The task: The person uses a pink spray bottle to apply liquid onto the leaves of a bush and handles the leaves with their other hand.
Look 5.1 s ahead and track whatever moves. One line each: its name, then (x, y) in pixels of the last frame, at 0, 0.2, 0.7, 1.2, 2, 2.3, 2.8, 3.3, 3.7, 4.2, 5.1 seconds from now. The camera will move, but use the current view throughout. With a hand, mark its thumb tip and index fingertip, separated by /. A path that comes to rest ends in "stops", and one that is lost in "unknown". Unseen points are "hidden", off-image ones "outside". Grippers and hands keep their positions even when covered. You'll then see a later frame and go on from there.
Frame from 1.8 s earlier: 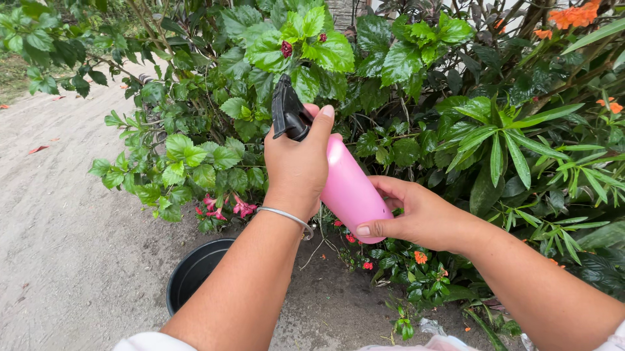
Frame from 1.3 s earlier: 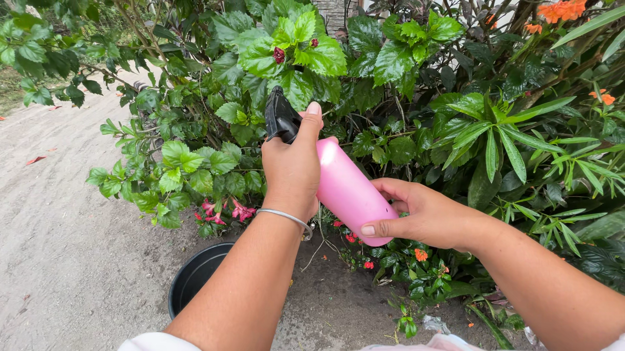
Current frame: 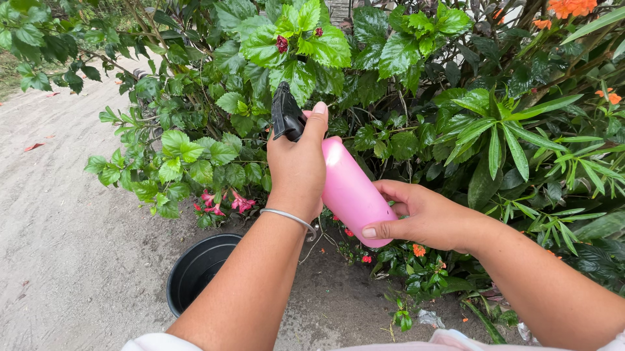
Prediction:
pink spray bottle: (346, 183) (347, 183) (368, 195) (377, 217) (381, 184) (375, 160) (361, 152) (349, 170) (334, 196) (304, 199) (276, 194)
left hand: (320, 108)/(320, 119) (321, 108)/(323, 117) (365, 123)/(349, 126) (407, 147)/(380, 141) (313, 125)/(319, 130) (308, 134)/(315, 136) (296, 130)/(305, 130) (286, 131)/(295, 132) (266, 137)/(273, 141) (235, 143)/(239, 149) (266, 140)/(262, 138)
right hand: (367, 231)/(355, 195) (367, 231)/(356, 193) (364, 205)/(357, 149) (366, 186)/(356, 160) (365, 149)/(356, 123) (354, 114)/(342, 94) (328, 105)/(323, 95) (317, 139)/(316, 125) (304, 169)/(296, 152) (273, 161)/(279, 162) (253, 177)/(247, 149)

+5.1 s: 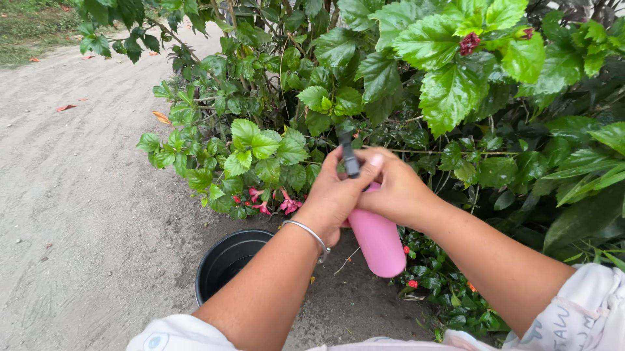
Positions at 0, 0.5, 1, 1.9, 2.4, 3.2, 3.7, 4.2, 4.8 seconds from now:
pink spray bottle: (371, 222) (352, 185) (348, 175) (336, 191) (338, 202) (346, 231) (307, 228) (292, 224) (308, 235)
left hand: (378, 158)/(356, 150) (336, 116)/(339, 136) (350, 104)/(339, 120) (328, 126)/(319, 138) (330, 136)/(324, 149) (366, 175)/(352, 183) (286, 175)/(279, 187) (267, 175)/(261, 181) (296, 176)/(287, 188)
right hand: (347, 197)/(346, 162) (346, 223)/(352, 184) (380, 237)/(382, 187) (406, 226)/(405, 205) (406, 229)/(405, 210) (409, 235)/(408, 221) (402, 238)/(397, 226) (391, 235)/(385, 224) (396, 240)/(390, 228)

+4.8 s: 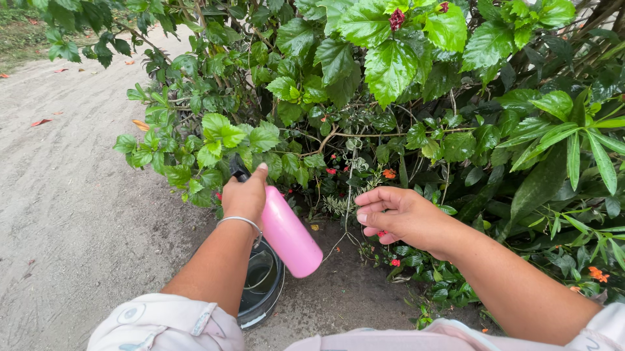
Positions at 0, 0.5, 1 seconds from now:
pink spray bottle: (281, 223) (286, 227) (299, 196)
left hand: (263, 166)/(257, 179) (273, 173)/(268, 182) (290, 146)/(285, 143)

